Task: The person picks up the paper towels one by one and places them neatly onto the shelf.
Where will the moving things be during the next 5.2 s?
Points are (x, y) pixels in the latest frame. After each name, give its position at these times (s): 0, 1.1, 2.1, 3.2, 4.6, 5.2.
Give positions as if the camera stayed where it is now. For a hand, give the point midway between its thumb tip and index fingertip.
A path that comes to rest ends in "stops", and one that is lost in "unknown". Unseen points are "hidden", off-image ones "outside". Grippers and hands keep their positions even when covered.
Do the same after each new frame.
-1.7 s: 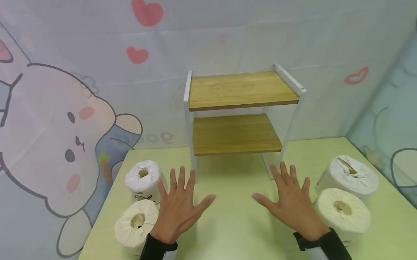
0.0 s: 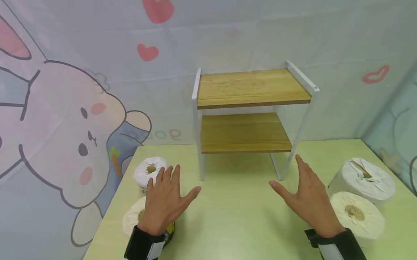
right hand: (285, 165) (290, 157) (295, 152) (297, 146) (302, 139) (302, 134)

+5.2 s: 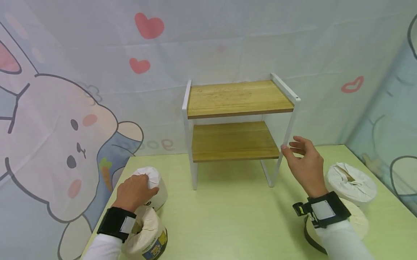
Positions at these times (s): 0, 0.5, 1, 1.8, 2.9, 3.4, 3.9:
white paper roll with black cartoon print: (149, 188) (149, 188) (149, 188) (148, 189) (151, 188) (153, 183) (161, 181)
left hand: (162, 185) (161, 186) (161, 187) (161, 186) (158, 184) (159, 179) (167, 172)

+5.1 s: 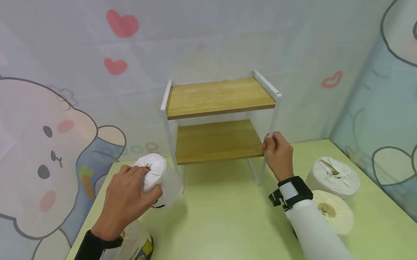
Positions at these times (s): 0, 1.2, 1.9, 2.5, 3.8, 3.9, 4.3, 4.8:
white paper roll with black cartoon print: (159, 181) (173, 175) (182, 172) (187, 169) (198, 156) (198, 156) (197, 153) (197, 149)
left hand: (162, 176) (176, 170) (186, 168) (191, 165) (200, 155) (200, 154) (199, 152) (197, 148)

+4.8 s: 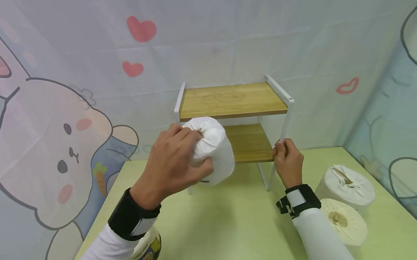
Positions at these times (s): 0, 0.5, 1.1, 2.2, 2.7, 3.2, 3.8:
white paper roll with black cartoon print: (208, 151) (209, 147) (209, 144) (207, 131) (207, 125) (206, 117) (205, 111)
left hand: (209, 150) (209, 146) (210, 143) (210, 129) (206, 123) (206, 116) (209, 111)

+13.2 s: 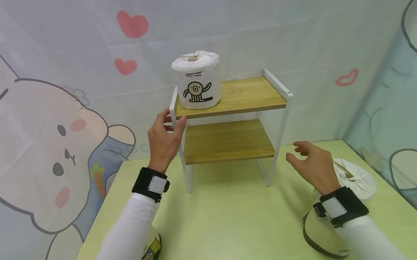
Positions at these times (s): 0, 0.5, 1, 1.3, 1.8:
left hand: (186, 115) (188, 122) (195, 130) (196, 133) (191, 136)
right hand: (290, 148) (292, 151) (299, 153) (303, 155) (310, 157)

